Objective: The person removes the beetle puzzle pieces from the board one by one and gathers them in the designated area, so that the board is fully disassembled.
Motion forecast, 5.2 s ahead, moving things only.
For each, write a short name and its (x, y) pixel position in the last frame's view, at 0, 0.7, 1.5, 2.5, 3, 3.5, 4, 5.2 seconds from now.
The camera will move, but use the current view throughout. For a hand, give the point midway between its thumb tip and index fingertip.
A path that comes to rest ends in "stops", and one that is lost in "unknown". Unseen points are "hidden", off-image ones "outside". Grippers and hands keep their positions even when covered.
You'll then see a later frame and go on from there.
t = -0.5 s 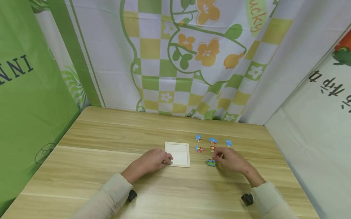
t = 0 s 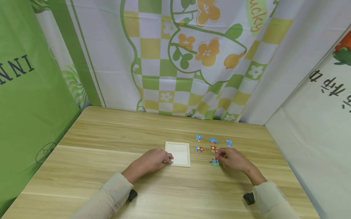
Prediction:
right hand: (219, 158) (218, 157) (218, 158) (188, 158) (179, 159) stops

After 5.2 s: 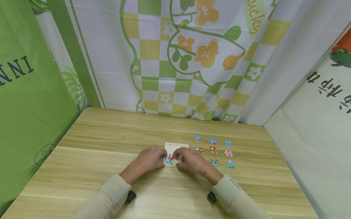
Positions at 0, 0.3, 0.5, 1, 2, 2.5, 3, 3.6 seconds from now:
blue, green and red corner puzzle piece: (169, 161) (170, 160) (169, 160) (169, 161) (192, 160) (199, 160) stops
right hand: (178, 160) (177, 159) (176, 158) (177, 159) (199, 157) (205, 156) stops

